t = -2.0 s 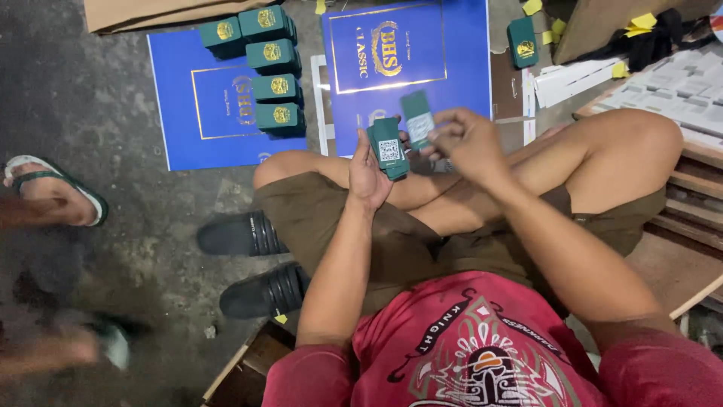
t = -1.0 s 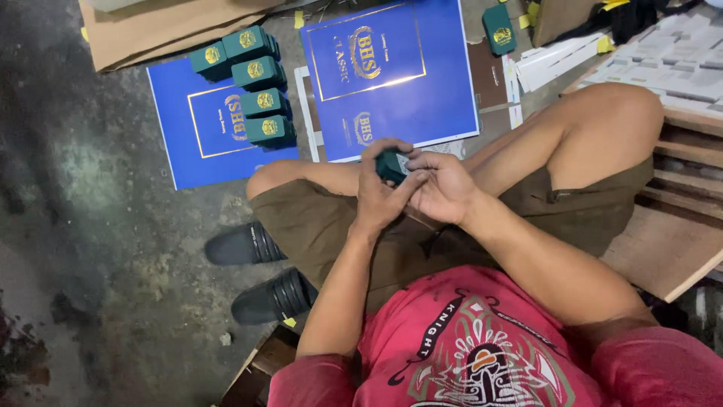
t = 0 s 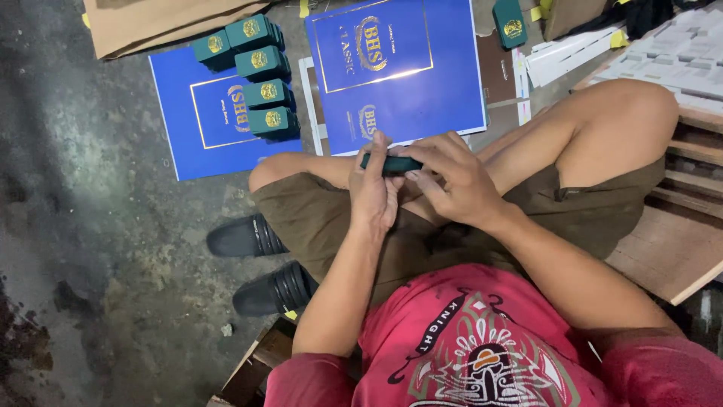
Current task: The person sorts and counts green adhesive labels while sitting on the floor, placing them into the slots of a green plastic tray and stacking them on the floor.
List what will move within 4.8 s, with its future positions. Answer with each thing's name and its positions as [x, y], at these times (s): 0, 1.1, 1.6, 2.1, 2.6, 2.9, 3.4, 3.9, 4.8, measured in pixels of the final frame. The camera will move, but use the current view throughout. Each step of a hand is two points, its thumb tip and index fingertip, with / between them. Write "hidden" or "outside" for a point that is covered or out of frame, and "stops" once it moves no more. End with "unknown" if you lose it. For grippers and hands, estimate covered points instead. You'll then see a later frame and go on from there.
stack of green labels: [391, 164] [404, 187] [405, 193] [400, 202] stops
left hand: [376, 133]/[387, 145] [383, 151]/[396, 165] [390, 164]/[387, 188] [394, 166]/[408, 171] [393, 170]/[410, 173] [392, 170]/[407, 177] [393, 172]/[411, 180] [404, 161]/[414, 179] [393, 169]/[403, 182]
right hand: [410, 171]/[399, 151] [420, 197]/[416, 177] [443, 183]/[440, 181] [452, 189]/[451, 190] [454, 188]/[453, 189] [453, 187]/[456, 191] [455, 188]/[461, 189] [450, 183]/[450, 189] [452, 183]/[446, 187]

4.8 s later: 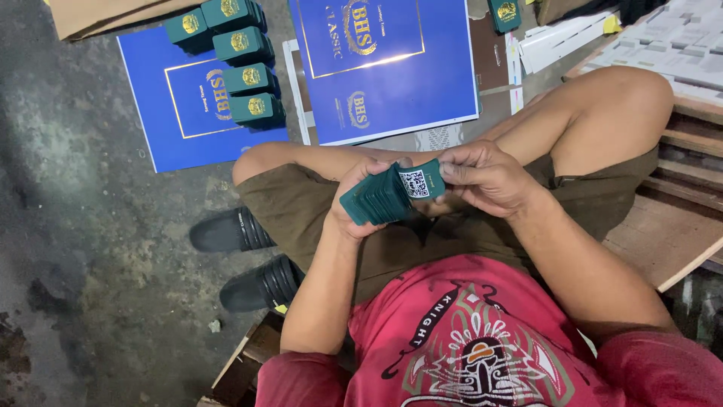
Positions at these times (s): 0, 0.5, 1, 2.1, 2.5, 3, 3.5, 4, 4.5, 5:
stack of green labels: [391, 191] [390, 188] [390, 180] [396, 182] [399, 179] [401, 175] [397, 172] [397, 175] [391, 180] [390, 180]
right hand: [445, 171]/[439, 176] [442, 165]/[433, 166] [431, 161]/[427, 145] [434, 163]/[425, 158] [422, 184]/[422, 154] [437, 161]/[432, 150] [437, 155]/[428, 157] [428, 177]/[430, 158] [431, 170]/[430, 156] [433, 165]/[433, 155]

